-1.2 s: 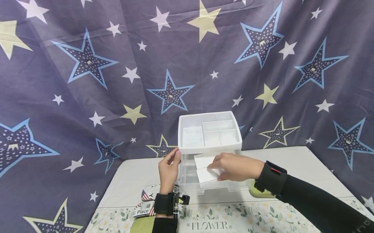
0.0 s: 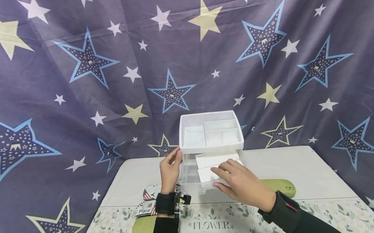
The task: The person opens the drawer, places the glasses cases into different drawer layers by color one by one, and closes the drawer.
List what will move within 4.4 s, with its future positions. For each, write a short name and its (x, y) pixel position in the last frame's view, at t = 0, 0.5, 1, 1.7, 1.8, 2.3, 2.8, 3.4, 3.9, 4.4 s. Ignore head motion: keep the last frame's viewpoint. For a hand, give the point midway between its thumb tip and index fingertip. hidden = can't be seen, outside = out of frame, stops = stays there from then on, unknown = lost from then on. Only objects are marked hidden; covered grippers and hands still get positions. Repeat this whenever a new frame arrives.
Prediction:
clear plastic drawer: (216, 173) (216, 173) (216, 173) (216, 173) (216, 173) (216, 171) (216, 168) (214, 166) (214, 163) (214, 160)
right hand: (205, 177) (204, 184) (209, 185) (209, 184) (209, 184) (208, 180) (207, 175) (206, 169) (205, 164) (205, 161)

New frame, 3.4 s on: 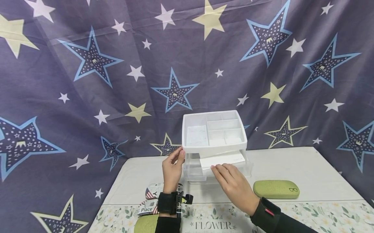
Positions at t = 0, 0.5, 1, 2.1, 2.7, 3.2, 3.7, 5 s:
clear plastic drawer: (217, 166) (217, 163) (216, 160) (216, 160) (216, 159) (215, 158) stops
right hand: (209, 169) (208, 164) (208, 161) (207, 159) (207, 159) (206, 159) (206, 157) (207, 162)

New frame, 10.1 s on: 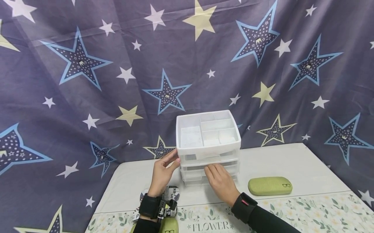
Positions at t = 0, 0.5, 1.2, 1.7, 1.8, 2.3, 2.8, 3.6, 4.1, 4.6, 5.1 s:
clear plastic drawer: (210, 172) (210, 173) (211, 176) (211, 178) (211, 178) (212, 180) (213, 182) (213, 184) stops
right hand: (201, 168) (200, 170) (202, 173) (202, 177) (202, 177) (203, 181) (204, 184) (205, 190) (206, 192) (204, 196) (214, 191)

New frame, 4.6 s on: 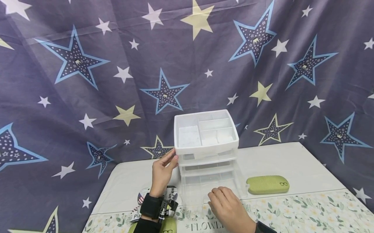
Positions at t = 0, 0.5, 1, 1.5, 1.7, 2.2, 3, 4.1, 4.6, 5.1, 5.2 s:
green glasses case: (268, 184) (268, 184) (268, 184) (268, 184) (268, 184) (267, 185) (269, 183) (261, 162) (241, 163) (223, 168) (221, 168)
right hand: (202, 195) (212, 190) (233, 185) (243, 184) (244, 186) (253, 186) (255, 183) (249, 164) (228, 167) (210, 173) (207, 173)

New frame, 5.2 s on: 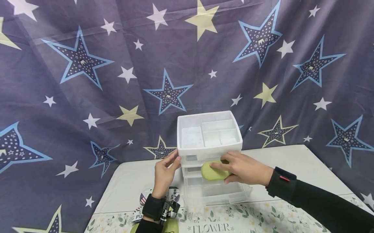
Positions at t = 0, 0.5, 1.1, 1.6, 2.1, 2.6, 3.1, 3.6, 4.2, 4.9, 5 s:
green glasses case: (224, 170) (222, 173) (220, 177) (220, 181) (220, 182) (220, 181) (219, 177) (218, 174) stops
right hand: (211, 175) (208, 176) (207, 180) (208, 183) (219, 186) (222, 186) (221, 180) (220, 177) (225, 162) (232, 146) (232, 146)

